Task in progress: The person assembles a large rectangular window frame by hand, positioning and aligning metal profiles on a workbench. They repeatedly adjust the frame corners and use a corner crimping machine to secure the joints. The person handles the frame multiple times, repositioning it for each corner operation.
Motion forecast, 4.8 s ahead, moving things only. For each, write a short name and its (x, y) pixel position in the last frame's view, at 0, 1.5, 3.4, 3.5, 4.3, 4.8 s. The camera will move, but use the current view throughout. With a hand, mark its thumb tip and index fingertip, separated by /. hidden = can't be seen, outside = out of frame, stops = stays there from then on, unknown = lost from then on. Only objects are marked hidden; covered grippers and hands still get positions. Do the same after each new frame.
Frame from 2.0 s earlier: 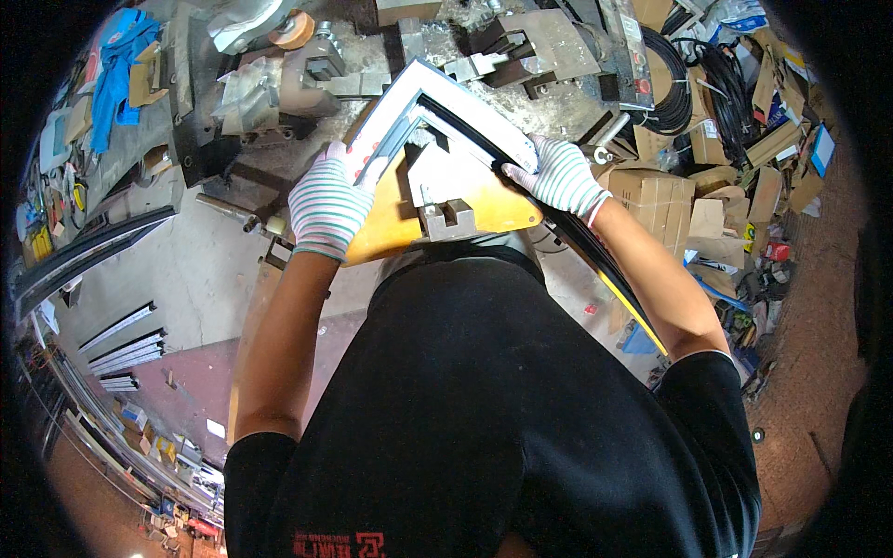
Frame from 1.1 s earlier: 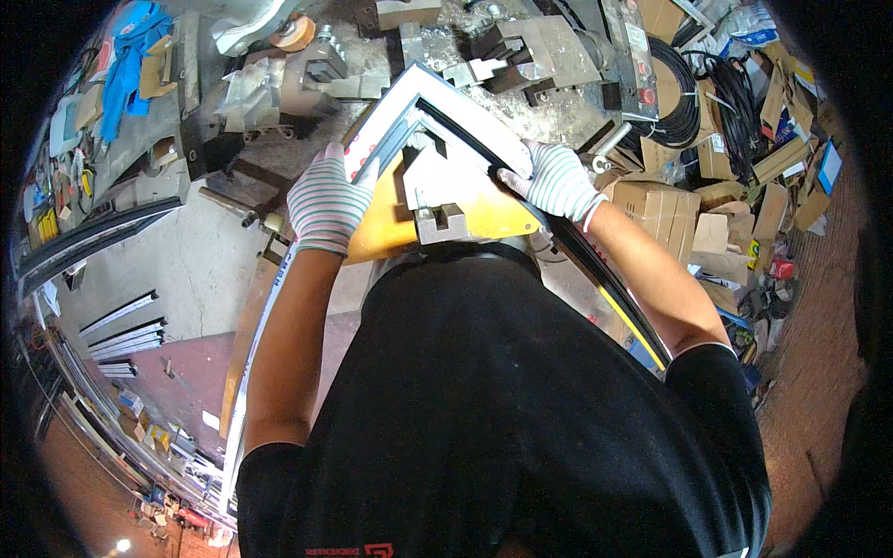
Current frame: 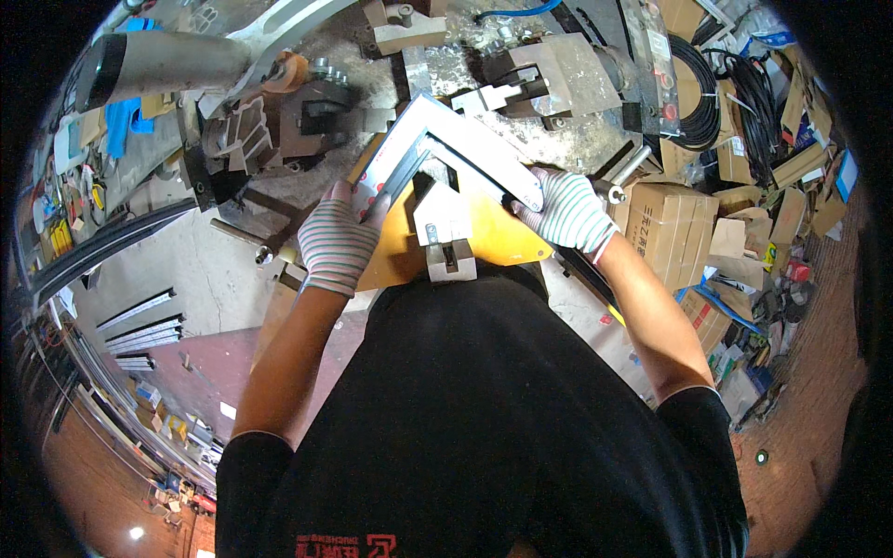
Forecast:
swing clamp arm with gray pneumatic cylinder: (223, 61) (376, 48) (445, 116) stops
left hand: (379, 200)/(350, 186) (376, 127)/(331, 83) (372, 199)/(343, 178) (372, 200)/(342, 179) (362, 203)/(328, 187) (362, 203)/(333, 192)
right hand: (514, 205)/(523, 183) (506, 192)/(517, 165) (519, 202)/(541, 172) (520, 202)/(539, 173) (519, 200)/(523, 175) (508, 192)/(512, 169)

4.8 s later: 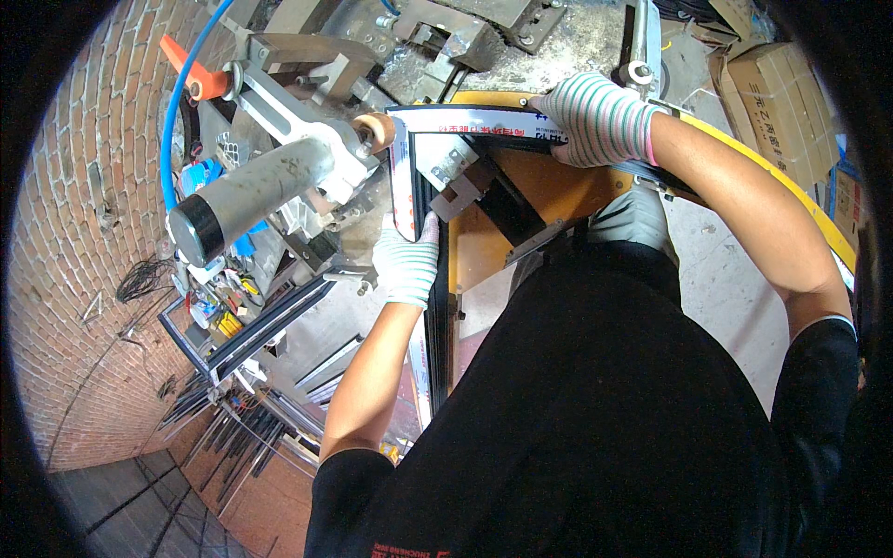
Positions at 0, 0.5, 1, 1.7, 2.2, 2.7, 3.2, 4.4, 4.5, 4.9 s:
large rectangular metal window frame: (416, 121) (412, 118) (418, 119) (422, 122) (423, 122) (425, 121) (430, 112) (420, 106) stops
left hand: (432, 215)/(407, 217) (431, 213)/(405, 214) (433, 212)/(406, 217) (431, 216)/(407, 221) (430, 217)/(407, 224) (434, 214)/(406, 219) (439, 201)/(399, 209) (391, 298)/(369, 297) (421, 320)/(397, 320) (446, 359)/(425, 370)
right hand: (550, 139)/(545, 114) (554, 142)/(543, 110) (562, 141)/(544, 111) (561, 144)/(543, 112) (562, 148)/(543, 112) (563, 146)/(542, 114) (550, 136)/(552, 100) (549, 143)/(559, 93) (549, 142)/(556, 90) (552, 138)/(565, 85)

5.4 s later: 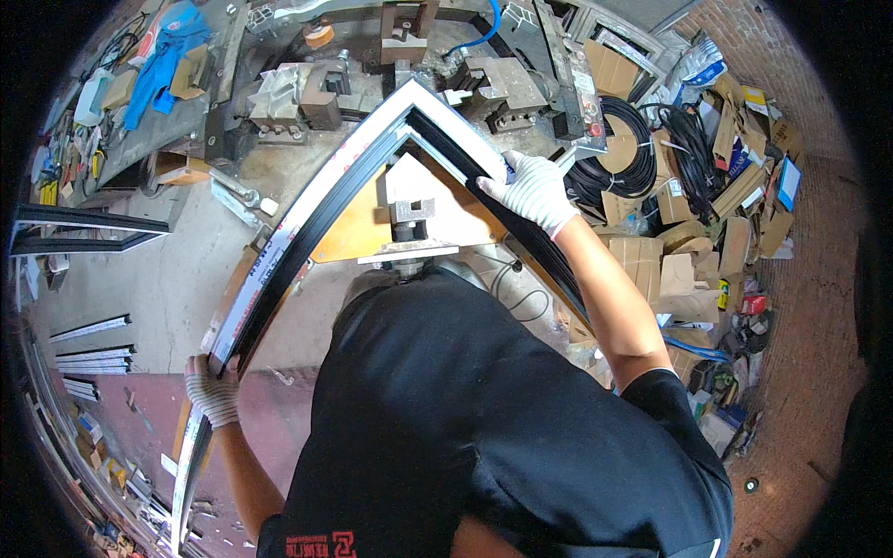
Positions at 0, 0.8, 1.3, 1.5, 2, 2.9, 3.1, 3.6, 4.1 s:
large rectangular metal window frame: (414, 98) (506, 161) (448, 194) (438, 220) (592, 315) (646, 288) (662, 313) (610, 186) (505, 104)
left hand: (237, 354)/(208, 359) (303, 428)/(269, 441) (455, 350)/(478, 285) (509, 278)/(526, 239) (420, 271)/(432, 221) (303, 337)/(277, 311) (238, 358)/(200, 345) (163, 376)/(133, 372) (157, 378)/(136, 379)
right hand: (476, 183)/(505, 166) (570, 241)/(576, 221) (529, 277)/(528, 236) (519, 286)/(518, 246) (604, 342)/(621, 321) (441, 363)/(472, 327) (688, 330)/(709, 326) (630, 359)/(645, 365) (607, 310)/(628, 319)

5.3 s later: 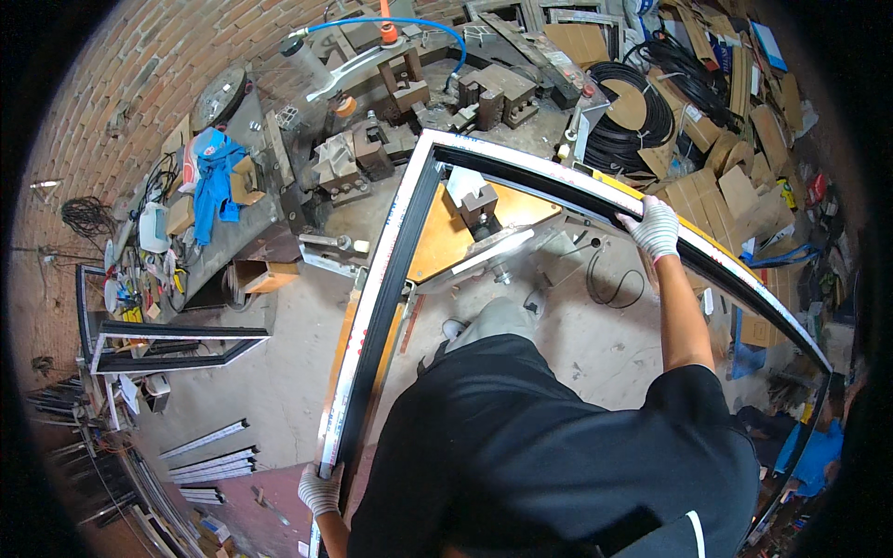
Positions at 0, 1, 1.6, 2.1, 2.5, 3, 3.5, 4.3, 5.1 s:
large rectangular metal window frame: (433, 145) (440, 142) (467, 144) (473, 136) (425, 166) (431, 157) (451, 153) (463, 155) (430, 144)
left hand: (342, 468)/(324, 472) (333, 451)/(302, 449) (345, 447)/(299, 441) (349, 443)/(311, 437) (351, 456)/(300, 446) (348, 454)/(301, 449) (330, 456)/(289, 446) (339, 451)/(297, 446) (389, 323)/(347, 295)
right hand: (621, 218)/(643, 206) (613, 211)/(627, 187) (680, 252)/(693, 236) (688, 249)/(699, 234) (686, 245)/(695, 229) (684, 255)/(694, 234) (675, 257)/(688, 239) (688, 283)/(709, 242) (590, 219)/(586, 170)

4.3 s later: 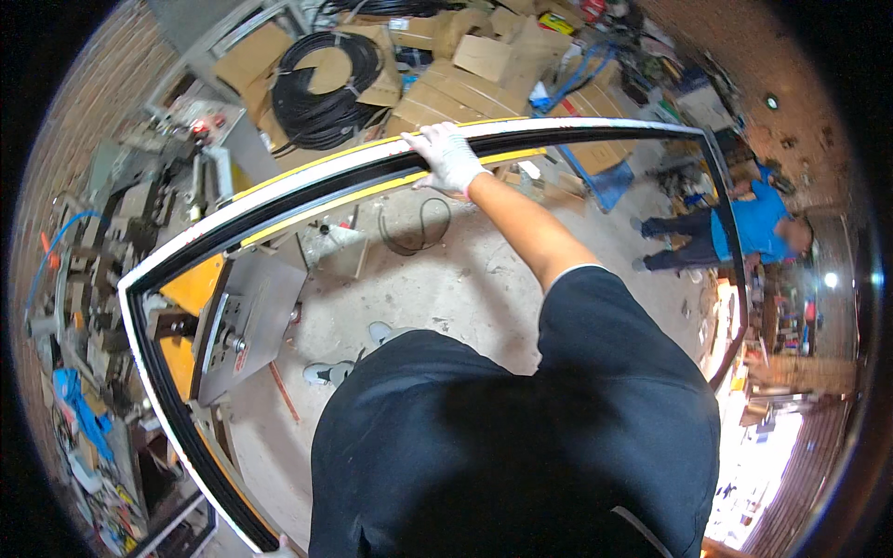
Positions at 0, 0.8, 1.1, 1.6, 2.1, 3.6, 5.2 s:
large rectangular metal window frame: (133, 289) (127, 288) (137, 282) (148, 279) (148, 279) (156, 279) (157, 279)
left hand: (283, 534)/(257, 549) (211, 424)/(172, 427) (170, 346)/(145, 347) (164, 326)/(160, 339) (163, 325)/(160, 338) (170, 327)/(166, 340) (170, 326)/(166, 342)
right hand: (420, 187)/(408, 134) (262, 230)/(226, 198) (196, 256)/(185, 231) (192, 264)/(198, 245) stops

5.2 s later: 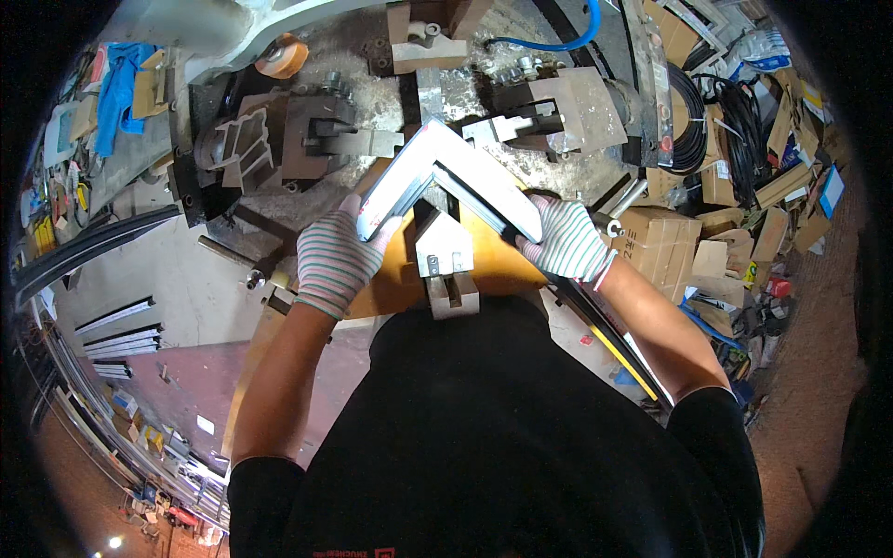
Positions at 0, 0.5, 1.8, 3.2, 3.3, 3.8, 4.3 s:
large rectangular metal window frame: (435, 144) (432, 134) (431, 129) (428, 164) (428, 163) (443, 158) (427, 140)
swing clamp arm with gray pneumatic cylinder: (216, 28) (216, 28) (428, 34) (450, 69) stops
left hand: (393, 223)/(356, 215) (389, 212)/(356, 201) (511, 142)/(438, 39) (377, 232)/(343, 199) (378, 233)/(339, 202) (377, 233)/(338, 203) (362, 228)/(333, 205)
right hand: (513, 235)/(527, 212) (513, 233)/(522, 203) (509, 223)/(515, 184) (515, 236)/(516, 199) (516, 235)/(519, 198) (516, 234)/(518, 199) (510, 230)/(506, 191)

